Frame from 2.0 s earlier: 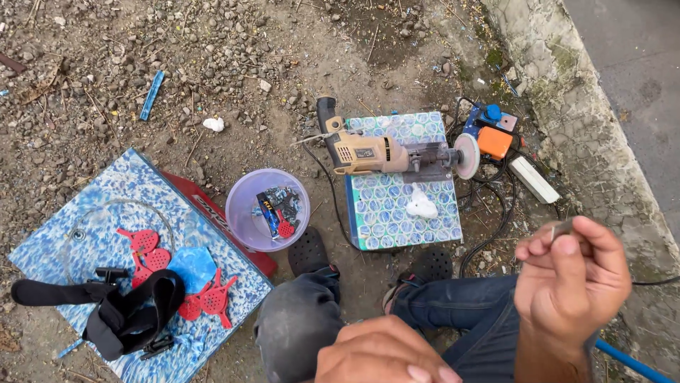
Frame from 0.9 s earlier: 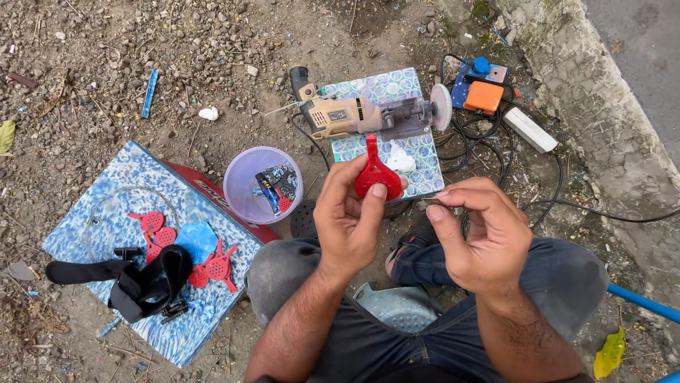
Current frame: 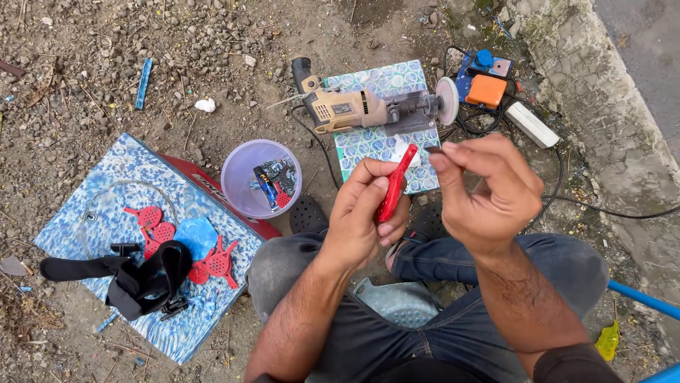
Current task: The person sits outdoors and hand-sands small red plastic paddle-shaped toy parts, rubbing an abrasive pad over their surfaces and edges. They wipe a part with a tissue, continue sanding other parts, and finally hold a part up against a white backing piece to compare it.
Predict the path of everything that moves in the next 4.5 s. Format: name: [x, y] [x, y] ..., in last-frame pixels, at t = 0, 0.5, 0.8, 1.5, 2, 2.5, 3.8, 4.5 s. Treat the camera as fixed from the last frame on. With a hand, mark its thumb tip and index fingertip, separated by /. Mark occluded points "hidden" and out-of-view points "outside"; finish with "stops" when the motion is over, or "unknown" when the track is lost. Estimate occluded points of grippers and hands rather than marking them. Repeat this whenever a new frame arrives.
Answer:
red plastic racket-shaped part: [395, 186] [389, 190] [383, 183] [371, 195] [378, 200] [381, 205] [379, 208] [381, 214]
small flat grey scraper blade: [435, 151] [424, 167] [417, 176] hidden hidden [397, 201] [394, 209] [394, 214]
left hand: [383, 179]/[395, 171] [378, 177]/[387, 178] [374, 173]/[389, 172] [368, 175]/[387, 181] [377, 184]/[391, 189] [383, 188]/[396, 191] [383, 187]/[389, 191] [378, 192]/[385, 192]
right hand: [436, 151]/[451, 149] [407, 173]/[421, 167] [422, 180]/[434, 171] [422, 228]/[433, 223] [398, 201]/[401, 196] [406, 203]/[402, 202] [405, 213]/[409, 204] [407, 216]/[404, 209]

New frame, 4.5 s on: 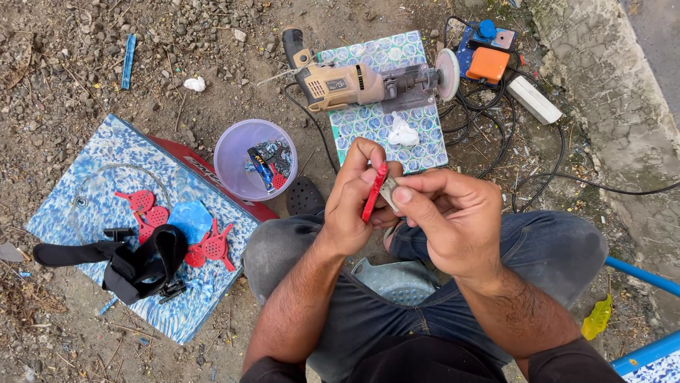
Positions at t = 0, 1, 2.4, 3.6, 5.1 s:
red plastic racket-shaped part: [375, 193] [376, 194] [371, 187] [400, 185] [408, 163]
small flat grey scraper blade: [389, 193] [390, 195] [390, 180] [483, 133] [418, 153]
left hand: [372, 169]/[380, 170] [371, 171]/[382, 169] [370, 169]/[377, 165] [421, 186]/[444, 184] [402, 171]/[405, 143]
right hand: [403, 194]/[399, 187] [404, 195]/[399, 190] [401, 184]/[406, 178] [462, 171]/[485, 130] [428, 158]/[438, 151]

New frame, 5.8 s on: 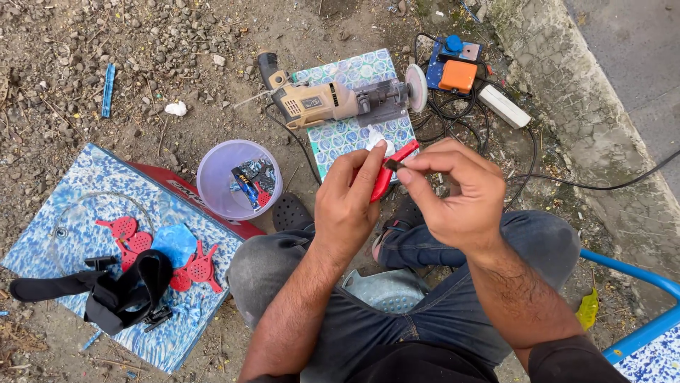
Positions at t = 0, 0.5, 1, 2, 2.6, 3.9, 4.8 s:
small flat grey scraper blade: [394, 165] [401, 158] [399, 159] [407, 143] [403, 150] [398, 151] [400, 145]
left hand: [374, 178]/[382, 141] [376, 175]/[378, 139] [380, 179]/[382, 141] [404, 185]/[384, 153] [382, 165]/[380, 165] [376, 164]/[376, 164] [375, 164]/[376, 163]
right hand: [404, 171]/[415, 164] [412, 162]/[418, 156] [411, 163]/[420, 157] [416, 151]/[427, 142] [412, 156]/[414, 146] [409, 155]/[408, 146] [409, 148]/[416, 142]

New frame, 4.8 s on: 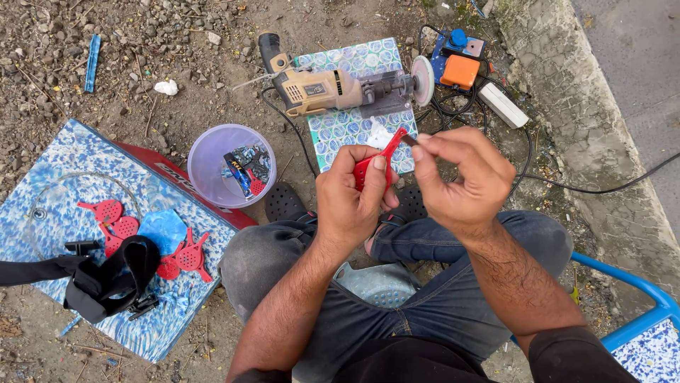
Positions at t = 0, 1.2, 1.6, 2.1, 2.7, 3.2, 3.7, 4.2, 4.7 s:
red plastic racket-shaped part: [382, 162] [380, 164] [383, 162] [383, 170] [371, 168] [363, 170] [376, 174] [393, 147] [390, 144]
small flat grey scraper blade: [410, 140] [406, 137] [399, 161] [393, 161] [380, 159] [408, 150] [405, 123] [402, 100] [417, 116]
left hand: [382, 159]/[382, 158] [383, 161]/[381, 159] [366, 150]/[377, 155] [363, 149]/[380, 160] [361, 147]/[373, 169] [366, 154]/[372, 179] [373, 154]/[383, 187] [378, 157]/[387, 139] [372, 158]/[382, 137]
right hand: [419, 145]/[427, 139] [416, 140]/[427, 138] [406, 161]/[413, 154] [399, 164]/[411, 155] [394, 160]/[400, 153] [413, 149]/[418, 140] [396, 153]/[399, 146] [411, 108]/[416, 102] [460, 117]/[469, 114]

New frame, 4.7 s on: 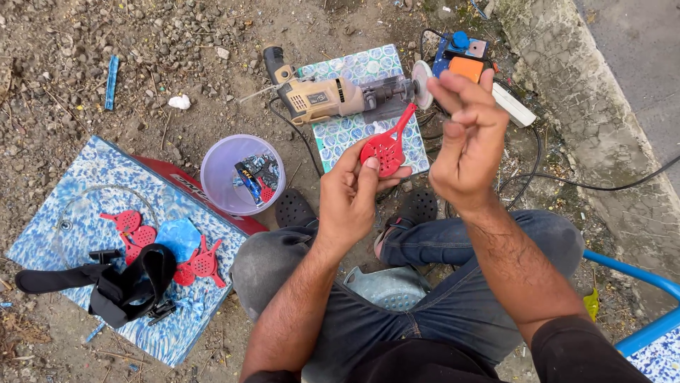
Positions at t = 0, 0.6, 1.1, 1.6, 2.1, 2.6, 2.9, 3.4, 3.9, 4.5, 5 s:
red plastic racket-shaped part: [388, 146] [394, 148] [388, 145] [376, 139] stops
small flat grey scraper blade: [411, 118] [430, 136] [400, 154] [417, 151] [420, 145] [401, 146] [399, 148] [397, 151] [396, 152] [384, 151] [382, 149]
left hand: [370, 160]/[380, 139] [377, 165]/[387, 143] [377, 162]/[379, 139] [367, 157]/[367, 130] [366, 157]/[364, 132] [370, 159]/[366, 133] [370, 160]/[368, 134] [369, 161]/[364, 134] [366, 160]/[359, 136] [371, 162]/[364, 138] [372, 162]/[364, 139]
right hand: [452, 117]/[461, 114] [437, 136]/[448, 133] [406, 158]/[418, 153] [428, 157]/[416, 141] [420, 154]/[422, 129] [413, 154]/[419, 146] [413, 154]/[416, 144] [406, 158]/[413, 148] [400, 164]/[412, 147] [390, 160]/[396, 149] [388, 158]/[393, 147]

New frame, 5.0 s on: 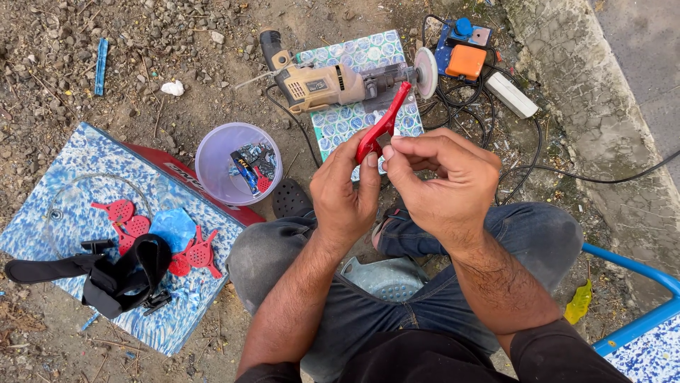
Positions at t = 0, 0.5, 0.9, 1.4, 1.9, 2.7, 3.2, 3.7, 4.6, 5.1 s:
red plastic racket-shaped part: [380, 129] [382, 130] [382, 129] [382, 129] [378, 127] [490, 329] [401, 146] [391, 146] stops
small flat grey scraper blade: [384, 140] [389, 146] [387, 142] [385, 141] [382, 143] [561, 178] [470, 159] [442, 120] [434, 115] [403, 152]
left hand: [373, 153]/[366, 129] [372, 152]/[365, 129] [372, 153]/[365, 130] [374, 153]/[367, 130] [370, 153]/[361, 132] [437, 341]/[450, 306] [395, 177]/[369, 116] [371, 150]/[377, 138] [380, 158]/[376, 139] [378, 159]/[370, 142]
right hand: [390, 150]/[395, 138] [395, 149]/[401, 145] [391, 148]/[400, 143] [390, 151]/[399, 142] [391, 151]/[394, 142] [569, 188]/[575, 190] [469, 167]/[491, 150] [408, 154]/[444, 112] [425, 147]/[443, 106] [408, 160]/[419, 146]

